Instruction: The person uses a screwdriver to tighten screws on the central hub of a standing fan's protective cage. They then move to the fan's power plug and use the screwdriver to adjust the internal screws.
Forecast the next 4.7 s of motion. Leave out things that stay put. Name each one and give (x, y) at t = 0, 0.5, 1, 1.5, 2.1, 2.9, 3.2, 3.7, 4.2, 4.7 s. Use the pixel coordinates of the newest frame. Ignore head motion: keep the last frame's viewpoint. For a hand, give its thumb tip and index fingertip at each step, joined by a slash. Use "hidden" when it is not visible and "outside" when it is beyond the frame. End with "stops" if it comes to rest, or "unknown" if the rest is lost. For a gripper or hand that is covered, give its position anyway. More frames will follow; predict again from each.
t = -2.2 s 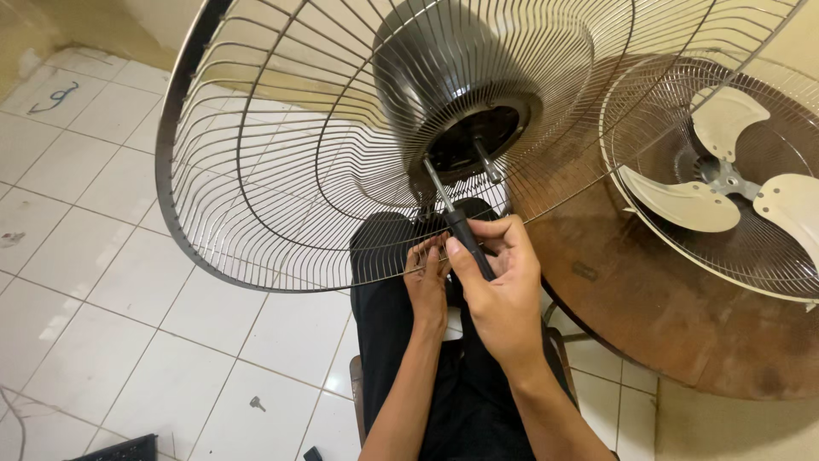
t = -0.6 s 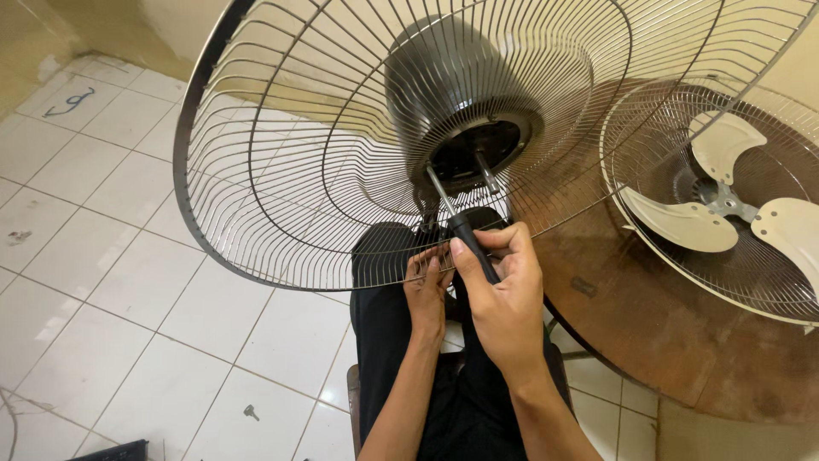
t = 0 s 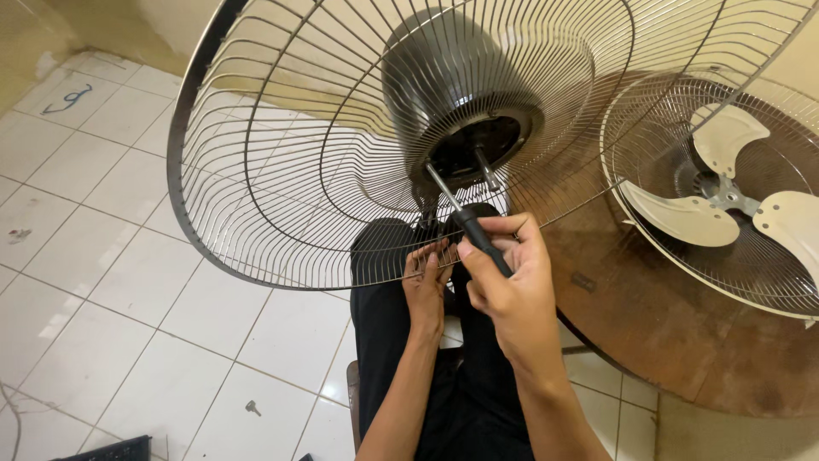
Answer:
black-handled screwdriver: (465, 219) (456, 220) (455, 223) (453, 223) (456, 219) (453, 219) (453, 219) (526, 260) (556, 211) (550, 206)
right hand: (467, 244)/(479, 228) (470, 226)/(469, 235) (454, 245)/(466, 244) (467, 238)/(462, 238) (469, 231)/(468, 239) (449, 230)/(457, 226) (460, 229)/(460, 230) (519, 276)/(529, 256) (547, 222)/(557, 211) (541, 216)/(551, 207)

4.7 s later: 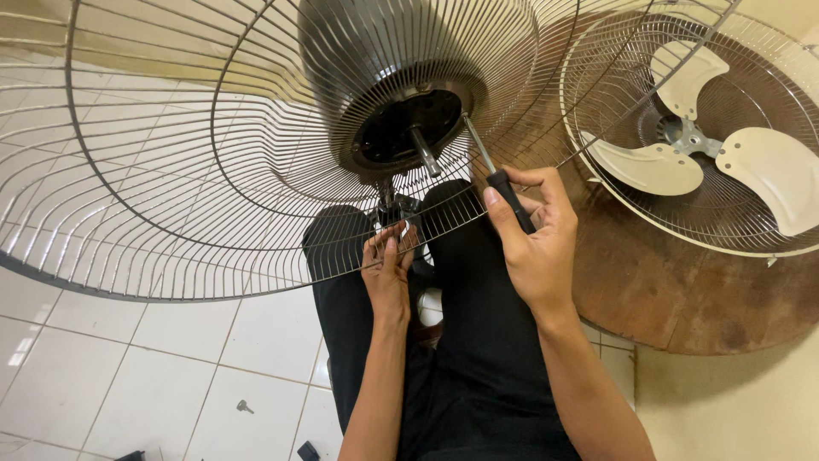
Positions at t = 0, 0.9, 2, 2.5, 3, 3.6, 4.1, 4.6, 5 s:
black-handled screwdriver: (498, 179) (489, 166) (490, 158) (490, 173) (479, 178) (469, 168) (467, 168) (465, 164) (472, 155)
right hand: (488, 192)/(499, 180) (509, 172)/(479, 173) (496, 164)/(504, 168) (486, 184)/(494, 181) (472, 198)/(482, 158) (458, 185)/(465, 145) (454, 182)/(462, 140) (464, 163)/(482, 148) (474, 180)/(483, 170)

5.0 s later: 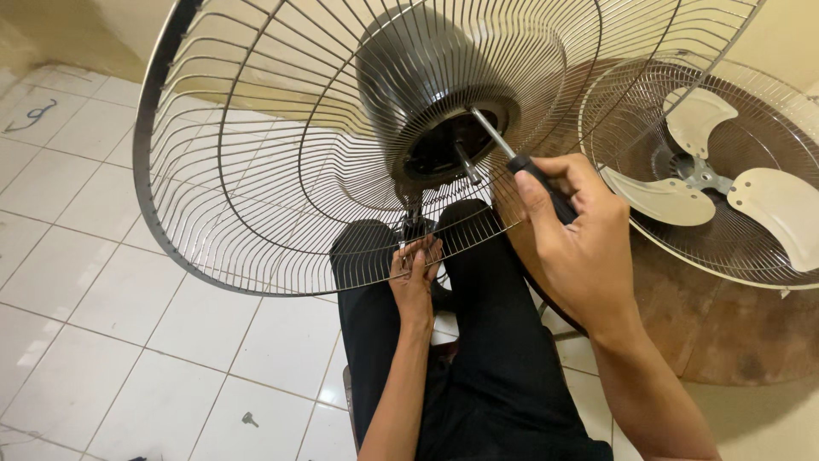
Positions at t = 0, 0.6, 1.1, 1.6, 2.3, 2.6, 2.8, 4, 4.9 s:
black-handled screwdriver: (520, 164) (526, 164) (518, 165) (514, 160) (503, 166) (504, 154) (503, 150) (602, 271) (591, 276)
standing fan with wire cage: (453, 141) (455, 140) (453, 141) (448, 138) (449, 137) (451, 133) (448, 130) (439, 145) (432, 146)
right hand: (521, 185)/(528, 178) (536, 182)/(551, 173) (527, 192)/(541, 188) (516, 187)/(532, 184) (490, 188)/(518, 179) (501, 171)/(524, 174) (504, 164)/(520, 173) (598, 283)/(604, 261) (581, 286)/(593, 277)

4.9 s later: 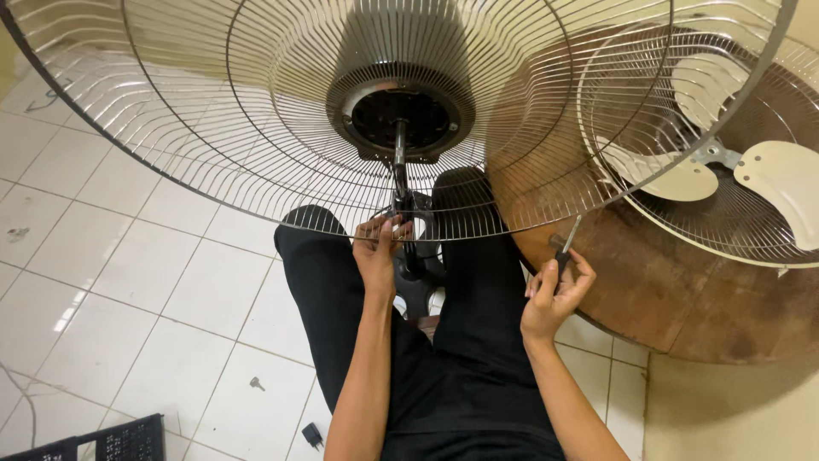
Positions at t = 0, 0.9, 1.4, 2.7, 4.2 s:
black-handled screwdriver: (563, 254) (561, 255) (554, 259) (600, 253) (577, 271)
left hand: (386, 223)/(382, 219) (384, 225)/(381, 221) (411, 229)/(407, 224) (418, 231)/(423, 222) (400, 224)/(386, 223)
right hand: (551, 263)/(566, 254) (550, 262)/(566, 253) (544, 263)/(557, 250) (586, 250)/(597, 244) (564, 267)/(575, 265)

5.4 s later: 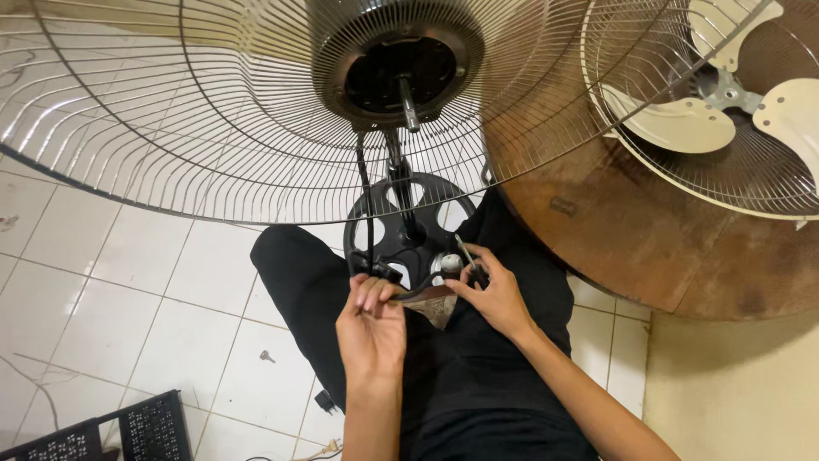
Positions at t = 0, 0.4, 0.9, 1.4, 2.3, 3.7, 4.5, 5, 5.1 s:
black-handled screwdriver: (475, 266) (527, 269) (563, 294) (581, 314) (672, 244) (675, 212) (664, 214) (658, 215) (653, 218)
white power plug with black cord: (449, 265) (523, 208) (575, 179) (605, 200) (614, 207) (630, 209) (634, 204) (626, 206) (627, 207)
left hand: (352, 279)/(356, 284) (342, 313)/(348, 315) (397, 286)/(378, 269) (609, 208)/(595, 175) (614, 230)/(620, 182) (628, 234)/(629, 194) (631, 239)/(626, 191) (625, 228)/(628, 190) (625, 228)/(630, 189)
right hand: (450, 282)/(461, 248) (513, 265)/(515, 252) (550, 282)/(555, 271) (564, 309)/(570, 298) (664, 251)/(683, 243) (672, 235)/(678, 221) (656, 230)/(656, 205) (671, 232)/(677, 209) (684, 250)/(675, 221)

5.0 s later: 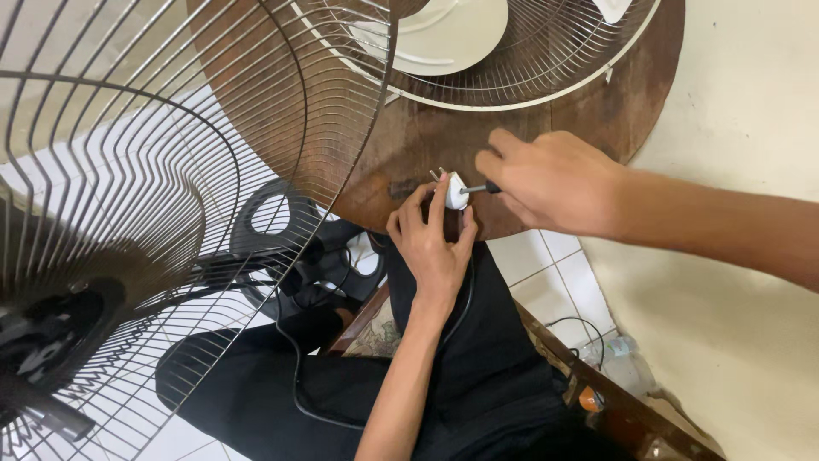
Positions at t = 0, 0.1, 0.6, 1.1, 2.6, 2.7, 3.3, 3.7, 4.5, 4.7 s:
black-handled screwdriver: (488, 187) (486, 190) (507, 202) (511, 214) (514, 214) (510, 212) (508, 216) (502, 215) (501, 210) (496, 216)
left hand: (468, 211)/(444, 176) (467, 211)/(446, 175) (463, 215)/(451, 180) (464, 220)/(456, 184) (463, 218)/(455, 184) (462, 218)/(454, 184) (461, 220)/(451, 186) stops
right hand: (510, 199)/(502, 172) (531, 209)/(507, 183) (509, 213)/(524, 197) (516, 222)/(537, 216) (520, 227)/(540, 212) (515, 223)/(541, 214) (514, 217)/(534, 221) (515, 218)/(535, 217) (517, 220)/(534, 207) (504, 228)/(532, 191)

